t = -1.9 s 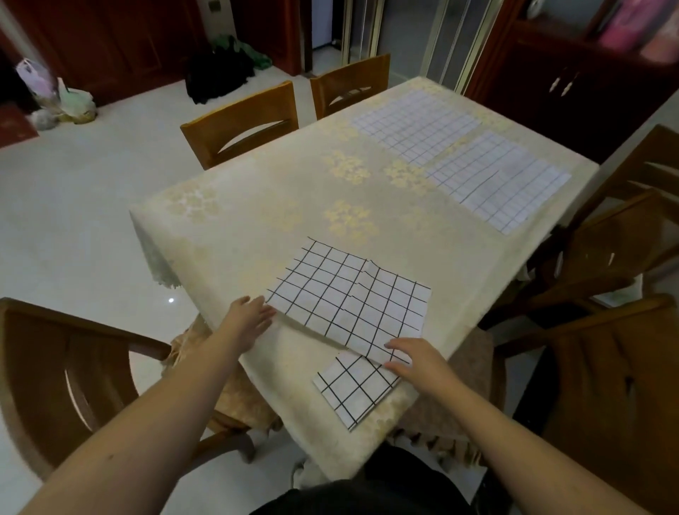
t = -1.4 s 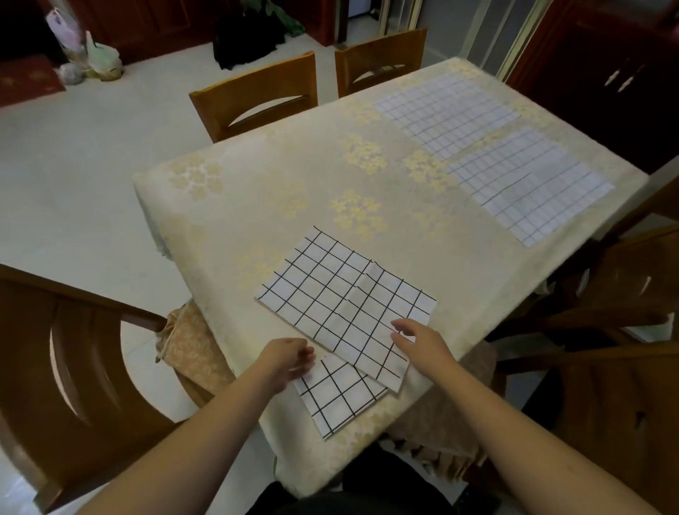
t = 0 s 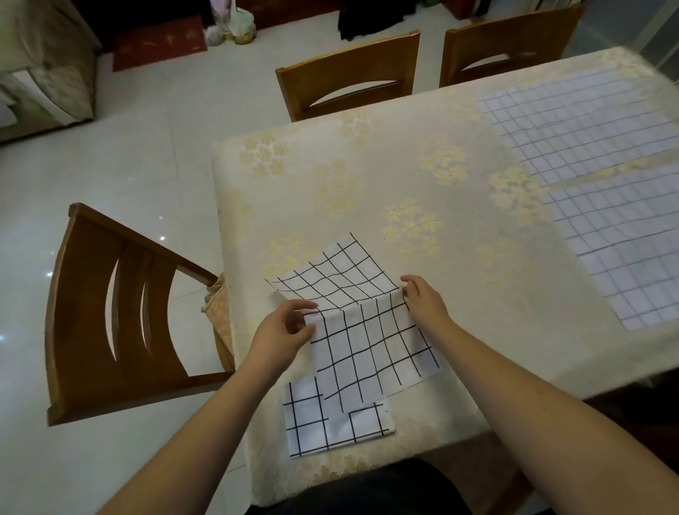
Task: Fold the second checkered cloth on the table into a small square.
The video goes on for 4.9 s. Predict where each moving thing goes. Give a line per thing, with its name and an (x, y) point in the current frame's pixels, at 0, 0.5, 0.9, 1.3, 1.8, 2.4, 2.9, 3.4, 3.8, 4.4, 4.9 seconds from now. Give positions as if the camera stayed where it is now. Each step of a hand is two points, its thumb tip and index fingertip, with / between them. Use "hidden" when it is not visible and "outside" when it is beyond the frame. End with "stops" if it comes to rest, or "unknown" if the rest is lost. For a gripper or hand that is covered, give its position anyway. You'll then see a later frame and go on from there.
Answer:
white checkered cloth: (355, 313) (341, 326) (350, 294) (387, 254) (383, 311) (381, 307) (384, 308) stops
left hand: (313, 324)/(316, 304) (290, 286)/(299, 280) (303, 272)/(300, 256) (312, 253)/(322, 245) (329, 333)/(332, 326) (331, 310)/(328, 291) (358, 326)/(354, 286) (338, 298)/(337, 272) (343, 301)/(342, 273) (346, 302)/(343, 271) (332, 331)/(316, 342)
right hand: (410, 282)/(399, 280) (395, 283)/(385, 281) (407, 273)/(408, 268) (447, 272)/(447, 269) (447, 355)/(433, 346) (382, 310)/(385, 284) (366, 307)/(372, 282) (359, 307)/(369, 280) (359, 303)/(370, 281) (426, 305)/(441, 281) (412, 297)/(420, 275)

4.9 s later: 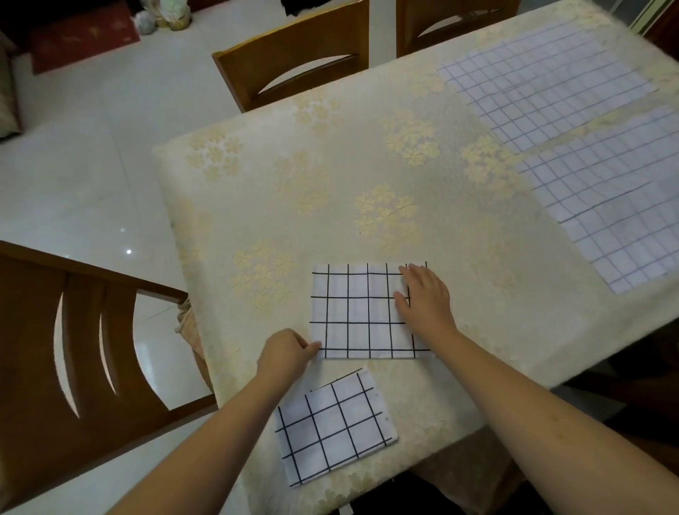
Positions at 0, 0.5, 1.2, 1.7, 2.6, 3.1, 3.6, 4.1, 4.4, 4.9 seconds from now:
white checkered cloth: (370, 311) (373, 305) (360, 269) (375, 339) stops
left hand: (317, 341)/(301, 357) (317, 318)/(314, 309) (299, 265)/(338, 244) (324, 383)/(334, 376) (324, 334)/(314, 332) (332, 322)/(324, 321) (341, 334)/(329, 325) (334, 316)/(329, 322) stops
right hand: (398, 291)/(403, 266) (384, 279)/(389, 259) (386, 246)/(398, 206) (432, 366)/(420, 362) (414, 336)/(425, 312) (417, 339)/(431, 315) (378, 328)/(380, 300) (354, 334)/(358, 306) (352, 342)/(358, 318) (411, 337)/(428, 303)

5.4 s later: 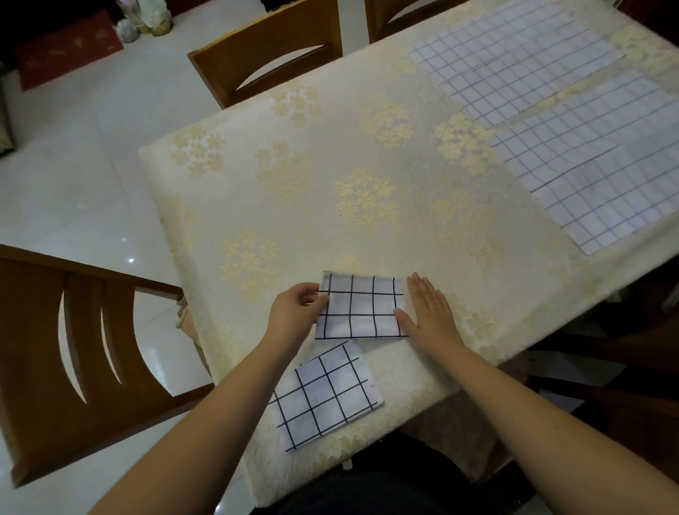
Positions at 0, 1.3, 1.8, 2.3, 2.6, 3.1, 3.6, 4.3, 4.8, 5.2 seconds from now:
white checkered cloth: (363, 306) (320, 397) (317, 397) (317, 397) (317, 397) (317, 397) (317, 397) (317, 397) hidden hidden
left hand: (324, 296)/(321, 292) (282, 405)/(256, 377) (306, 410)/(293, 375) (311, 436)/(276, 380) (312, 435)/(277, 375) (223, 460)/(211, 427) outside outside outside outside
right hand: (397, 306)/(413, 275) (364, 382)/(371, 365) (329, 397)/(327, 367) (342, 399)/(348, 355) (339, 399)/(344, 355) (261, 423)/(270, 380) outside outside outside outside

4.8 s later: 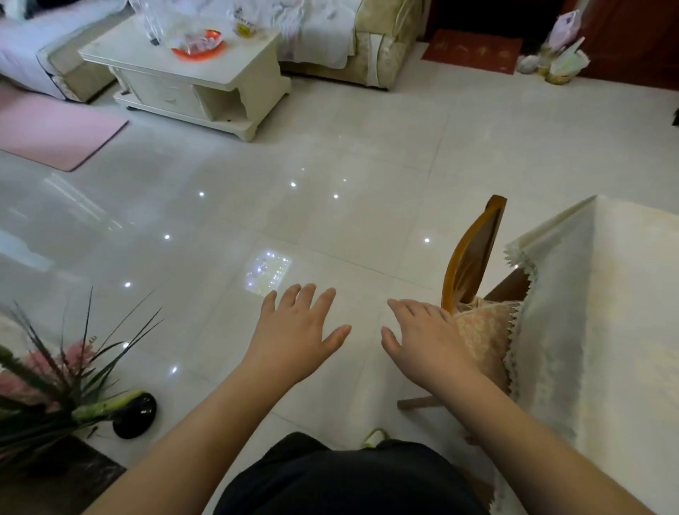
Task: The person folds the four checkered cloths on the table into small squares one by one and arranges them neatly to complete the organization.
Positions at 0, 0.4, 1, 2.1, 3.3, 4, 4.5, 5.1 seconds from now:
left hand: (347, 326)/(333, 283) (329, 225)/(329, 206) (363, 118)/(378, 121) (539, 9)/(544, 18) outside outside outside outside
right hand: (381, 322)/(388, 292) (361, 233)/(373, 227) (388, 120)/(413, 141) (556, 29)/(565, 54) outside outside outside outside

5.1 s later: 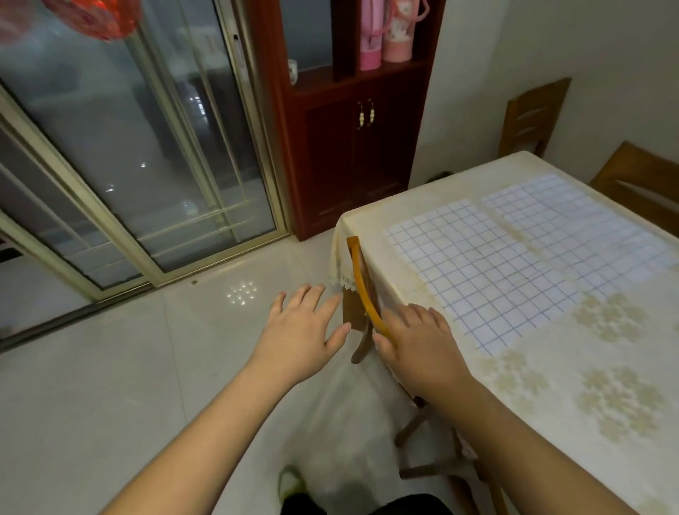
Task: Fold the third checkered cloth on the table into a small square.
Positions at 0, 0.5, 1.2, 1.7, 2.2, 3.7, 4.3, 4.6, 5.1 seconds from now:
white checkered cloth: (477, 271) (477, 271) (477, 271) (477, 271) (477, 271) (512, 273) (493, 310) (492, 316) (489, 316)
left hand: (349, 320)/(341, 286) (340, 246)/(348, 227) (427, 232)/(439, 221) (431, 224)/(439, 218) (398, 238)/(411, 232) (481, 271)/(507, 268) (477, 274)/(486, 273) (472, 284)/(483, 280) (482, 278)/(491, 275)
right hand: (376, 330)/(380, 308) (359, 254)/(381, 243) (442, 240)/(461, 244) (445, 239)/(461, 245) (426, 260)/(447, 263) (521, 263)/(518, 270) (527, 332)/(527, 334) (522, 340)/(520, 339) (496, 289)/(509, 281)

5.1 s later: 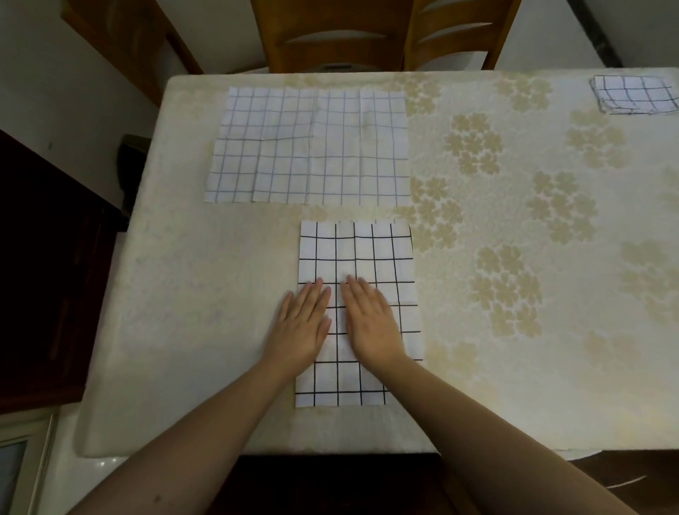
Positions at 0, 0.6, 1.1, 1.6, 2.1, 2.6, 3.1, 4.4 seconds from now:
white checkered cloth: (356, 309) (358, 310) (359, 309) (359, 307) (357, 306) (354, 306) (343, 311) (317, 336)
left hand: (327, 316)/(323, 289) (327, 316)/(322, 283) (318, 304)/(310, 278) (301, 300)/(295, 307) (307, 303)/(293, 296) (293, 304)/(291, 296) (286, 310)/(289, 291) (248, 379)/(258, 349)
right hand: (351, 314)/(347, 285) (354, 297)/(362, 266) (396, 277)/(410, 253) (416, 308)/(418, 305) (409, 301)/(411, 306) (420, 304)/(413, 296) (402, 305)/(402, 298) (346, 392)/(347, 368)

